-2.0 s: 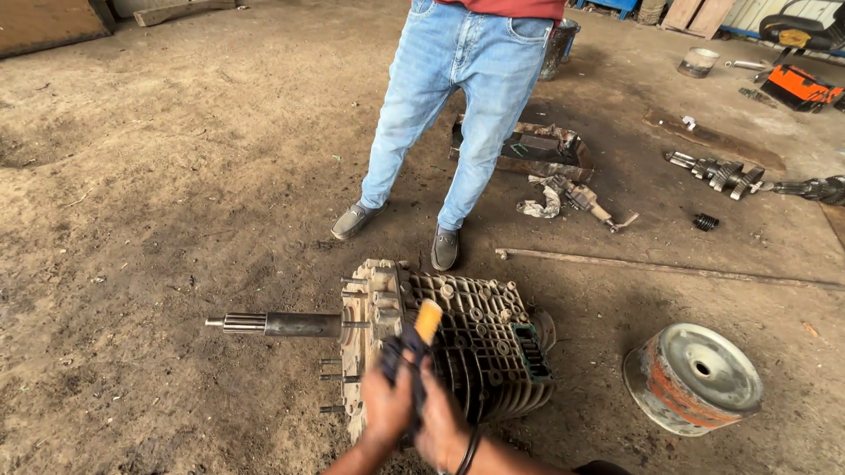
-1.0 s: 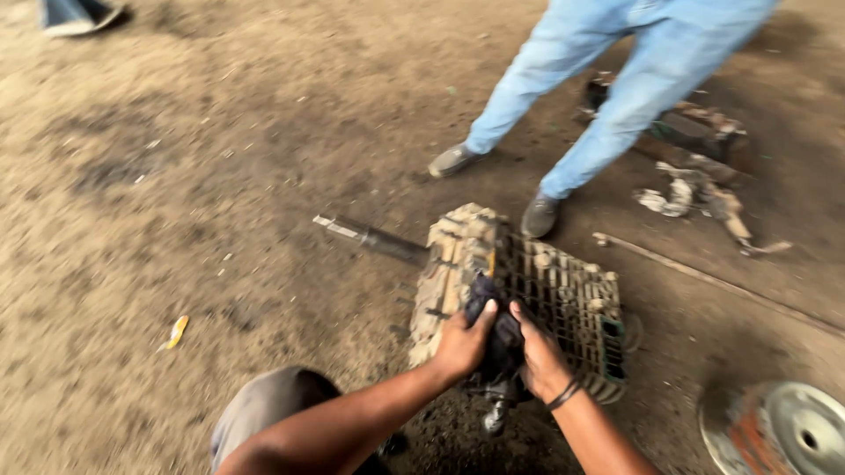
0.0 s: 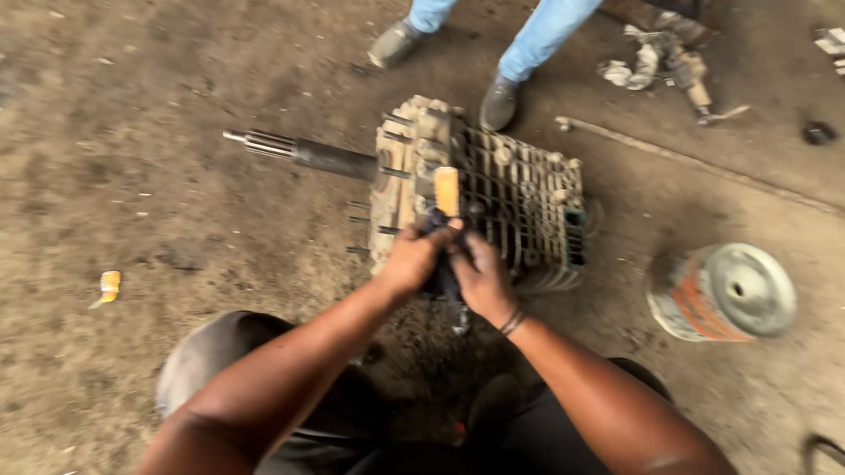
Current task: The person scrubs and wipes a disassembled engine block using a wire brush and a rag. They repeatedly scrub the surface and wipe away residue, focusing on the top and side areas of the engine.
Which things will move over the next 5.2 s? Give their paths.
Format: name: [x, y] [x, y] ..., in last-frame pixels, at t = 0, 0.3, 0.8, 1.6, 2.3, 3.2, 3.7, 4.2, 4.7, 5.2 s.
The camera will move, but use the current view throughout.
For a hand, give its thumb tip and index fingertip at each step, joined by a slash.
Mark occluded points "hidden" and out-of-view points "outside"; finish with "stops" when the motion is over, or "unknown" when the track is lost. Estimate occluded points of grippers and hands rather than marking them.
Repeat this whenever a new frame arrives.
yellow and silver hacksaw blade: [448, 198] [431, 214] [403, 219] [444, 317] [438, 336] [416, 310] [360, 239] [406, 295] [397, 308] [440, 299]
dark blue rag: [442, 253] [435, 267] [436, 286] [432, 239] [430, 281] [438, 289] [402, 326] [435, 260] [434, 282] [474, 255]
left hand: [455, 223]/[452, 229] [419, 190]/[417, 194] [356, 147]/[363, 163] [424, 233]/[431, 228] [424, 228]/[429, 228] [424, 236]/[433, 240] [331, 161]/[343, 165] [429, 233]/[432, 244] [435, 231]/[441, 232] [437, 236]/[466, 254]
right hand: [453, 247]/[448, 242] [447, 259]/[439, 252] [439, 288]/[432, 272] [428, 255]/[431, 219] [424, 251]/[419, 252] [424, 263]/[420, 257] [389, 314]/[392, 309] [427, 263]/[423, 257] [425, 265]/[419, 251] [459, 239]/[456, 241]

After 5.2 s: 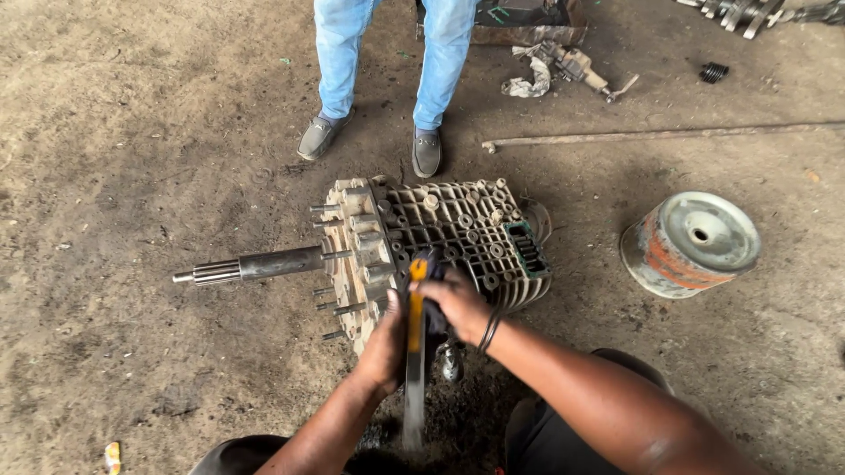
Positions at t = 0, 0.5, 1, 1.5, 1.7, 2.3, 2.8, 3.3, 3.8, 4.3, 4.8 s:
yellow and silver hacksaw blade: [416, 350] [424, 351] [381, 338] [386, 342] [390, 358] [381, 361] [382, 285] [413, 251] [392, 307] [408, 322] [377, 278]
dark blue rag: [434, 297] [424, 302] [377, 281] [388, 282] [401, 293] [369, 292] [401, 324] [414, 278] [391, 354] [406, 335] [402, 321]
left hand: [391, 294]/[429, 298] [410, 305]/[411, 286] [367, 280]/[375, 270] [398, 288]/[397, 277] [393, 290]/[389, 276] [372, 284]/[372, 279] [392, 295]/[381, 297] [427, 315]/[400, 283] [363, 275]/[357, 253] [383, 286]/[393, 288] [401, 296]/[394, 286]
right hand: [414, 288]/[415, 290] [412, 283]/[399, 277] [403, 324]/[392, 294] [411, 309]/[403, 287] [423, 276]/[417, 263] [401, 336]/[391, 279] [402, 340]/[395, 267] [415, 289]/[410, 265] [390, 347]/[383, 328] [395, 326]/[387, 296] [411, 320]/[403, 310]

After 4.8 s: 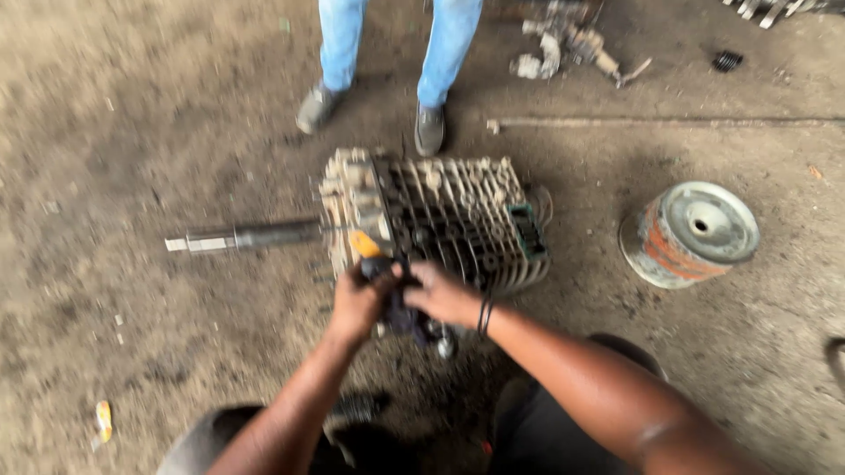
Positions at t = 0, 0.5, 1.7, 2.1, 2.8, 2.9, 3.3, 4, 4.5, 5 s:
yellow and silver hacksaw blade: [372, 253] [459, 221] [484, 193] [464, 179] [460, 185] [467, 177] [450, 186] [462, 177] stops
dark blue rag: [396, 297] [418, 309] [368, 244] stops
left hand: [396, 272]/[389, 262] [432, 291]/[425, 282] [377, 241]/[359, 244] [374, 245]/[357, 240] [371, 248]/[354, 238] [369, 249]/[353, 239] [369, 247]/[357, 241] [370, 246]/[361, 243] [368, 247]/[358, 244] [368, 251]/[353, 243]
right hand: [405, 297]/[397, 286] [459, 221]/[451, 222] [449, 203]/[448, 205] [433, 196]/[436, 203] [434, 199]/[436, 207] [436, 197]/[438, 205] [424, 198]/[425, 207] [431, 192]/[434, 199] stops

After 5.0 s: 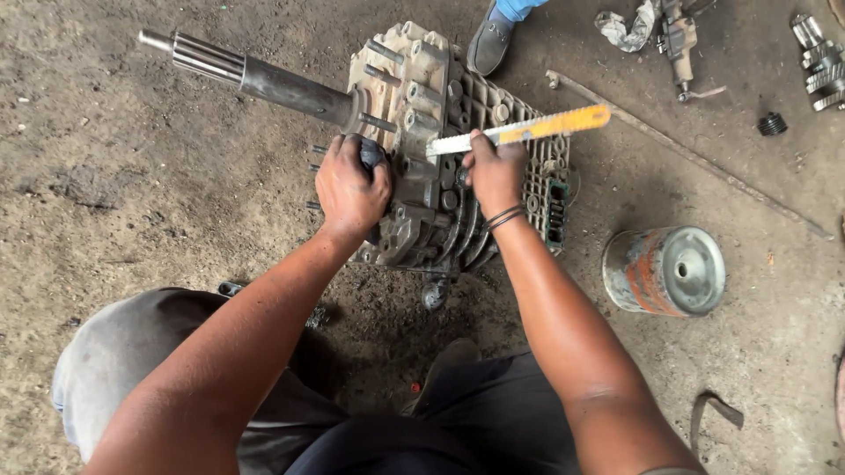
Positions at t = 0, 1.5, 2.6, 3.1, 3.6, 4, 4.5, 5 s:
yellow and silver hacksaw blade: [519, 132] [504, 142] [518, 127] [514, 128] [505, 138] [505, 128] [520, 102] [517, 78]
dark blue rag: [372, 154] [367, 151] [362, 152] [365, 154] [365, 156] [365, 154] [352, 151] [358, 152]
right hand: [477, 132]/[473, 144] [467, 132]/[463, 143] [466, 130]/[460, 150] [470, 130]/[466, 144] [465, 133]/[462, 149] [460, 131]/[459, 143] [489, 122]/[480, 117] [549, 67]/[487, 85]

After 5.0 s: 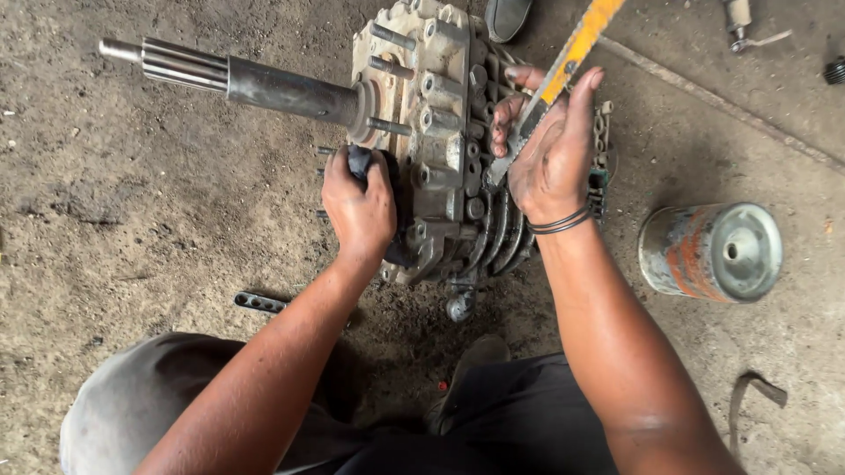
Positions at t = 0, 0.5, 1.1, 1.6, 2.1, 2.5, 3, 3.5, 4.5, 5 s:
yellow and silver hacksaw blade: [554, 82] [548, 81] [477, 47] [479, 46] [481, 45] [487, 58] [515, 55] [533, 55] [532, 132] [533, 128]
dark blue rag: [362, 164] [367, 167] [370, 155] [379, 149] stops
left hand: [371, 165]/[355, 152] [377, 161]/[370, 159] [379, 154]/[367, 150] [388, 156]/[361, 132] [390, 158]/[362, 132] [387, 156]/[363, 131] [390, 157]/[364, 130] [389, 159]/[366, 133] [390, 162]/[362, 134] [386, 156]/[359, 129]
right hand: [597, 71]/[517, 89] [580, 62]/[543, 83] [509, 25]/[472, 75] [481, 24]/[455, 76] [487, 21]/[461, 67] [523, 25]/[484, 70] [556, 37]/[505, 67] [566, 46]/[511, 74] [469, 133]/[469, 125] [459, 136]/[458, 134]

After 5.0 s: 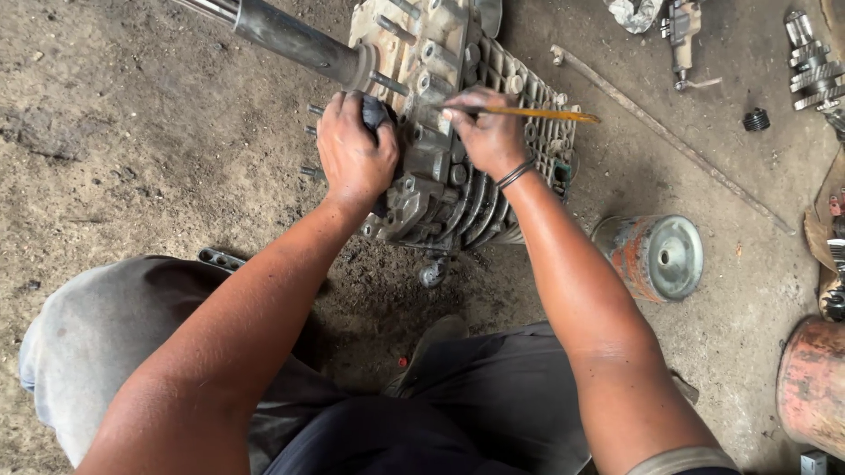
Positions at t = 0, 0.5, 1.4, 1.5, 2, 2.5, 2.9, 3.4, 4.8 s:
yellow and silver hacksaw blade: [515, 112] [486, 129] [493, 162] [495, 169] [507, 135] [508, 146] [508, 153] [504, 120] [502, 122]
right hand: [446, 113]/[446, 111] [445, 119]/[446, 122] [446, 114]/[444, 117] [445, 119]/[443, 119] [442, 117]/[444, 120] [446, 117]/[444, 119] [446, 120]/[443, 124] [445, 112]/[442, 112] [429, 116]/[430, 116]

